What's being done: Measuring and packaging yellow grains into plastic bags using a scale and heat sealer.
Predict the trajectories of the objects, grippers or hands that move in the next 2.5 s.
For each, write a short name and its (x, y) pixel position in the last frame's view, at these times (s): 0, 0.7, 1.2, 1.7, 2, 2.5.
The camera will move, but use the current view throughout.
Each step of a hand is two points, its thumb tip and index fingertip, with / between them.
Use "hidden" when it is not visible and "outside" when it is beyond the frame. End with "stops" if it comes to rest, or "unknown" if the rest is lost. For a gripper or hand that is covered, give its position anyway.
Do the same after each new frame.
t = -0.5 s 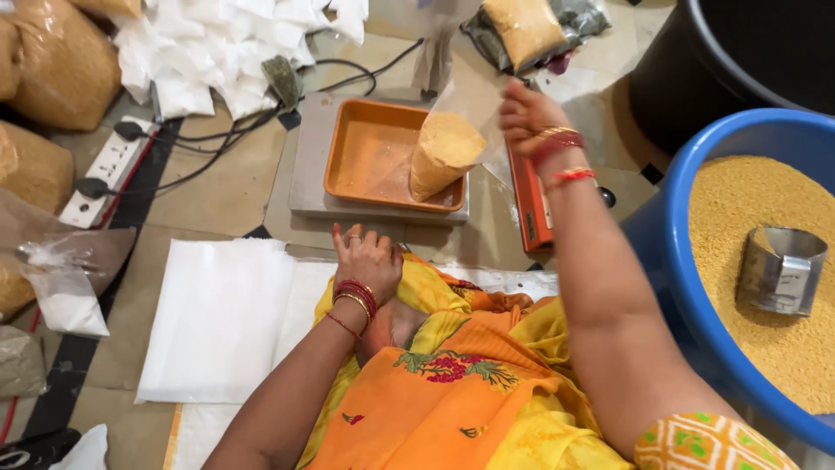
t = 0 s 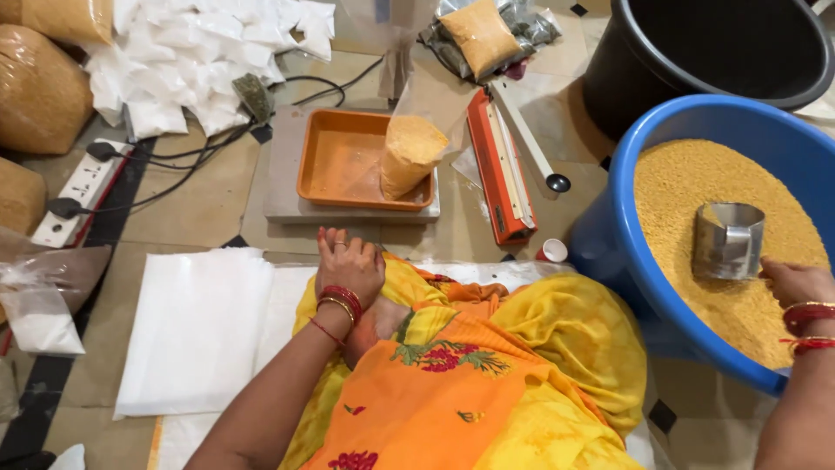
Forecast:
left hand: (380, 256)/(369, 254) (410, 308)/(413, 302) (425, 305)/(415, 298) stops
right hand: (753, 264)/(757, 279) (686, 177)/(682, 187) (615, 172)/(619, 168) (661, 254)/(664, 242) (743, 199)/(736, 207) (441, 115)/(435, 109)

